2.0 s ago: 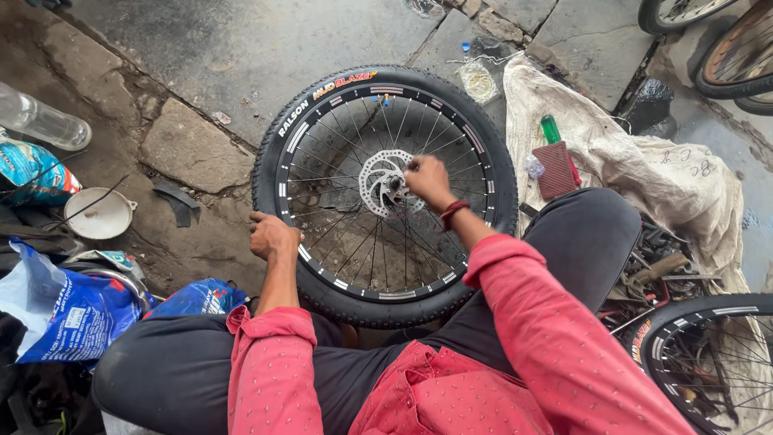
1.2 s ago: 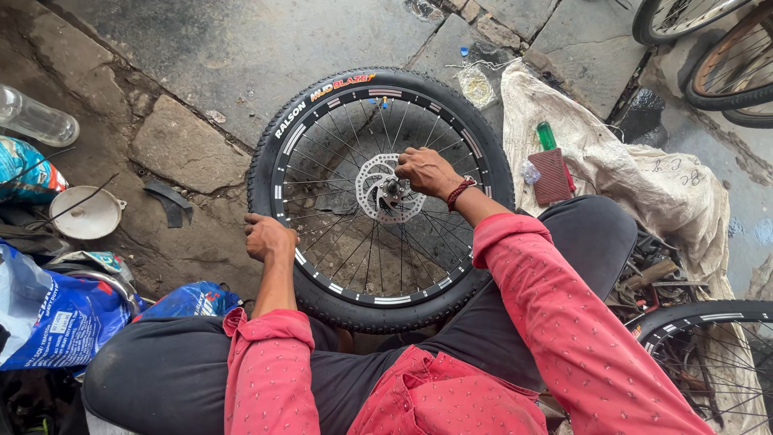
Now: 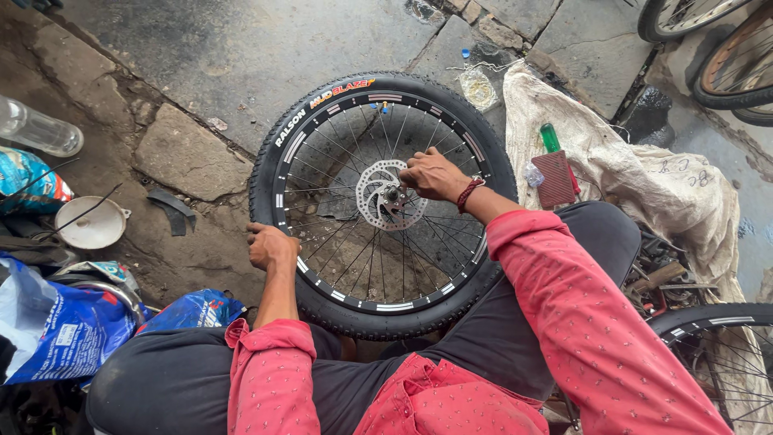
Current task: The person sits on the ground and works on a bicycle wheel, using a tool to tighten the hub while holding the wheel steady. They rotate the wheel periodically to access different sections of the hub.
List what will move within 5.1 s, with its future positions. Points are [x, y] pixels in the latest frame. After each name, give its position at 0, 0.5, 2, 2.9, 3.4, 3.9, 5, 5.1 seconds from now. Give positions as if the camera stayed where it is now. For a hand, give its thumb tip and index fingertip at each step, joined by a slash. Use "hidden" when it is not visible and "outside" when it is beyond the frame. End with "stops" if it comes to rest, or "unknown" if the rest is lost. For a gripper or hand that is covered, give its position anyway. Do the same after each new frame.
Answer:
left hand: [296, 244]/[241, 225] [295, 246]/[243, 228] [293, 247]/[240, 230] [296, 252]/[241, 234] stops
right hand: [408, 187]/[409, 185] [406, 186]/[408, 192] [406, 185]/[404, 188] [408, 189]/[410, 194] [405, 192]/[409, 194] [409, 199]/[409, 197] [407, 206]/[406, 203] [406, 200]/[407, 197]

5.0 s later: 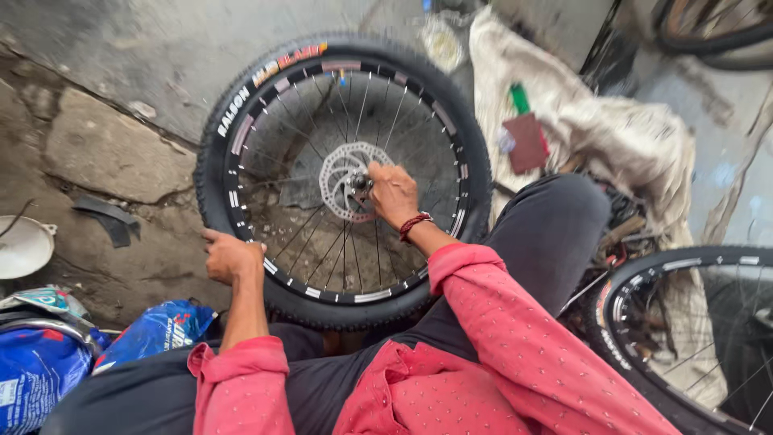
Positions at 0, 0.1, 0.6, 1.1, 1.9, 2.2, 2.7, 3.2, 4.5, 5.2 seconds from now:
small metal hex key: hidden hidden [371, 153] [367, 168] [365, 173] [369, 174] [372, 179] [375, 185] [360, 163] [360, 172]
left hand: [262, 244]/[202, 236] [264, 240]/[199, 231] [261, 235]/[191, 222] [258, 234]/[190, 221] [261, 235]/[192, 222] [261, 236]/[193, 224] [264, 243]/[195, 229] [263, 248]/[195, 234] [246, 231]/[183, 224] [243, 239]/[193, 246]
right hand: [376, 182]/[375, 179] [375, 176]/[375, 172] [380, 157]/[376, 160] [382, 169]/[372, 166] [381, 169]/[374, 169] [375, 172]/[376, 173] [382, 181]/[378, 176] [376, 182]/[382, 182] [368, 164]/[367, 163] [362, 170]/[368, 167]

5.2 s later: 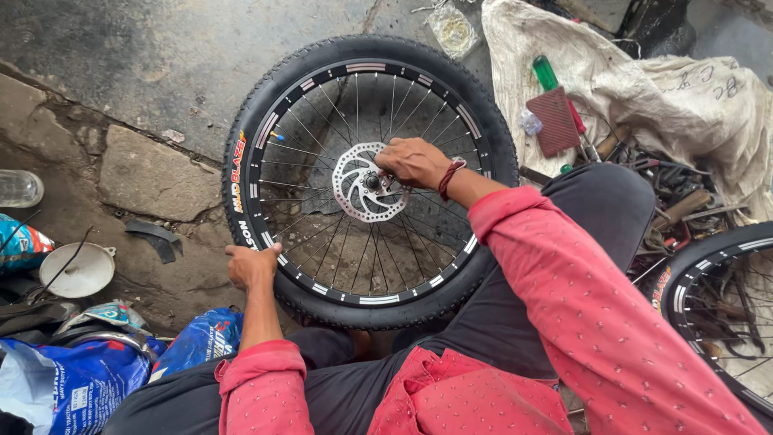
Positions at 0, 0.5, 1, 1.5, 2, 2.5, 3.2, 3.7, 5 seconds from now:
left hand: [279, 245]/[235, 255] [279, 245]/[239, 254] [280, 246]/[241, 255] [282, 242]/[244, 250] [280, 231]/[240, 239] [280, 229]/[237, 236] [284, 232]/[236, 238] [286, 237]/[241, 245] [288, 234]/[247, 242]
right hand: [382, 169]/[388, 165] [384, 169]/[389, 167] [382, 176]/[391, 169] [389, 174]/[395, 168] [398, 159]/[392, 162] [400, 165]/[390, 163] [395, 171]/[399, 172] [399, 178]/[400, 174] [397, 169]/[393, 165]

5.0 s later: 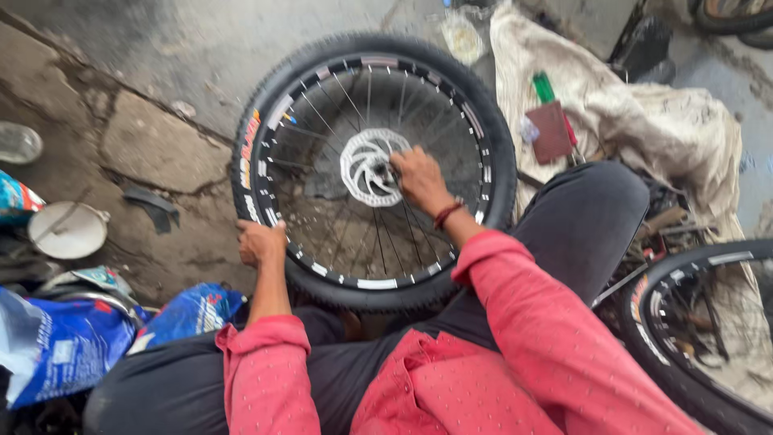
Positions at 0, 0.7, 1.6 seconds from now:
right hand: [398, 164]/[395, 161] [384, 167]/[389, 168] [383, 172]/[387, 174]

